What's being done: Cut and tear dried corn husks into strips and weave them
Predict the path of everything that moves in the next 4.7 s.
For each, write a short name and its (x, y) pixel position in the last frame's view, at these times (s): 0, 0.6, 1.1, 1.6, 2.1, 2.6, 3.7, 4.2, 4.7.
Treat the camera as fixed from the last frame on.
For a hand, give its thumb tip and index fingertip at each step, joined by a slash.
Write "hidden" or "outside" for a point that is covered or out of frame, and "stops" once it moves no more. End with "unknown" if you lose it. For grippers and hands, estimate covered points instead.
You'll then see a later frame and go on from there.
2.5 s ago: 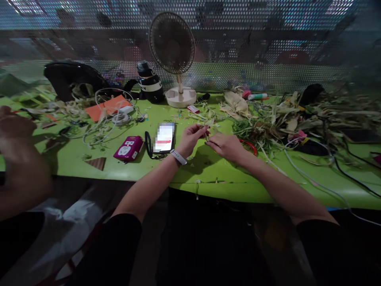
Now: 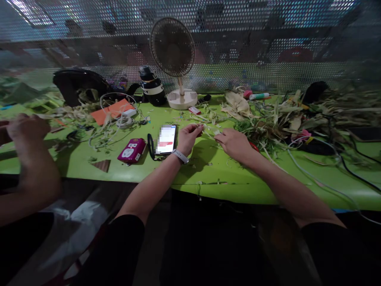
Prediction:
pale green woven corn husk strips: (209, 133) (216, 140) (217, 136) (214, 135) (216, 142) (216, 144) (219, 139) (220, 137) (219, 135)
left hand: (205, 125)/(202, 128) (216, 142)/(215, 145) (217, 140)/(216, 141) (212, 136)/(208, 135) (217, 147)/(216, 146) (218, 149)/(218, 145) (219, 143)/(210, 136) (218, 138)/(210, 137) (216, 134)/(210, 136)
right hand: (217, 141)/(215, 142) (217, 124)/(220, 130) (221, 123)/(222, 128) (221, 135)/(223, 124) (216, 137)/(221, 142) (212, 138)/(215, 141) (216, 127)/(219, 135) unknown

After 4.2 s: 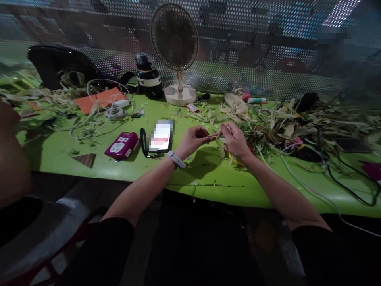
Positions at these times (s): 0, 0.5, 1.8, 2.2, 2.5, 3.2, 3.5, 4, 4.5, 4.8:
pale green woven corn husk strips: (218, 138) (218, 136) (217, 132) (212, 127) (206, 125) (211, 127) (213, 130) (214, 131) (215, 135) (215, 135)
left hand: (216, 139)/(208, 137) (215, 135)/(208, 136) (216, 135)/(210, 133) (210, 128)/(205, 127) (198, 119)/(193, 118) (205, 126)/(200, 123) (210, 130)/(203, 127) (214, 134)/(206, 128) (215, 137)/(206, 131) (215, 138)/(205, 130)

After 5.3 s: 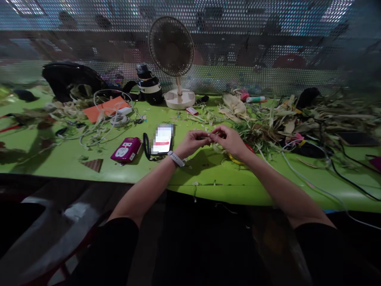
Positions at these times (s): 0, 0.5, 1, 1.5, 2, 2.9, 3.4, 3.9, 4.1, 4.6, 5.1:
pale green woven corn husk strips: (212, 141) (218, 146) (218, 145) (210, 136) (210, 133) (210, 135) (211, 132) (212, 132) (212, 133) (214, 132) (209, 135)
left hand: (215, 142)/(213, 138) (217, 154)/(218, 150) (218, 147)/(215, 149) (210, 131)/(206, 132) (210, 131)/(206, 132) (211, 131)/(210, 133) (203, 124)/(202, 134) (213, 132)/(208, 139) (213, 132)/(209, 139) (212, 132)/(207, 135) (212, 131)/(207, 134)
right hand: (208, 137)/(211, 135) (215, 126)/(219, 128) (217, 125)/(220, 125) (215, 133)/(216, 130) (209, 138)/(213, 136) (210, 135)/(213, 139) (212, 129)/(217, 133) (212, 131)/(216, 134) (211, 133)/(216, 135) (214, 129)/(217, 132) (210, 138)/(210, 140)

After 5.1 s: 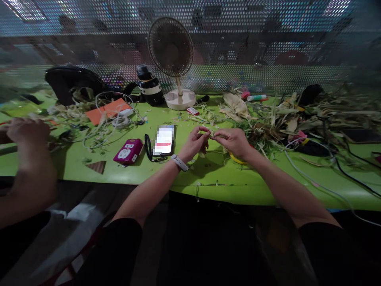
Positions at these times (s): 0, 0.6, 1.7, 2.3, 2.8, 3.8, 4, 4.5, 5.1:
left hand: (214, 131)/(208, 134) (215, 132)/(211, 137) (212, 132)/(208, 134) (218, 139)/(209, 144) (212, 130)/(205, 137) (208, 129)/(203, 135) (208, 128)/(203, 133) (209, 127)/(205, 132) (214, 132)/(210, 136)
right hand: (212, 137)/(211, 140) (212, 138)/(213, 139) (211, 138)/(214, 139) (215, 129)/(219, 132) (207, 139)/(213, 145) (210, 141)/(217, 146) (212, 141)/(218, 146) (210, 140)/(215, 144) (210, 135)/(217, 136)

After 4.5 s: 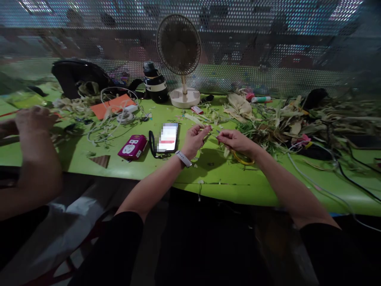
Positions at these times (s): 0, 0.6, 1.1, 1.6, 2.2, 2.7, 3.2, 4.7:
pale green woven corn husk strips: (213, 133) (217, 131) (215, 134) (219, 138) (219, 137) (220, 141) stops
left hand: (214, 126)/(209, 131) (219, 131)/(215, 135) (218, 130)/(212, 135) (222, 137)/(216, 140) (222, 136)/(216, 141) (223, 142)/(214, 147) (226, 145)/(220, 151) (222, 139)/(219, 142)
right hand: (214, 139)/(218, 143) (215, 134)/(221, 135) (214, 137)/(219, 139) (224, 132)/(219, 126) (219, 137)/(222, 140) (220, 135)/(226, 137) (216, 133)/(216, 138) (219, 133)/(220, 137)

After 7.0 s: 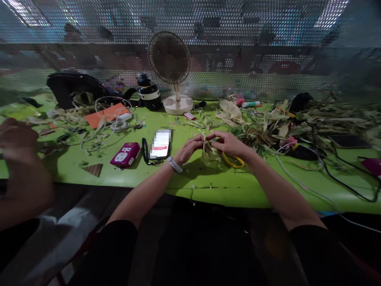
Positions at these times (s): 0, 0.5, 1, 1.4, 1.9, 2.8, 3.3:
pale green woven corn husk strips: (206, 144) (204, 143) (212, 139) (216, 141) (214, 145) (214, 142) (208, 142)
left hand: (204, 142)/(204, 145) (206, 140)/(203, 143) (213, 141)/(212, 139) (217, 139)/(213, 140) (216, 141)/(215, 136) (220, 140)/(214, 145) (212, 134)/(210, 135)
right hand: (211, 145)/(206, 142) (214, 142)/(211, 137) (224, 130)/(222, 130) (222, 137)/(223, 140) (215, 142)/(215, 148) (216, 140)/(216, 140) (205, 149)/(211, 150)

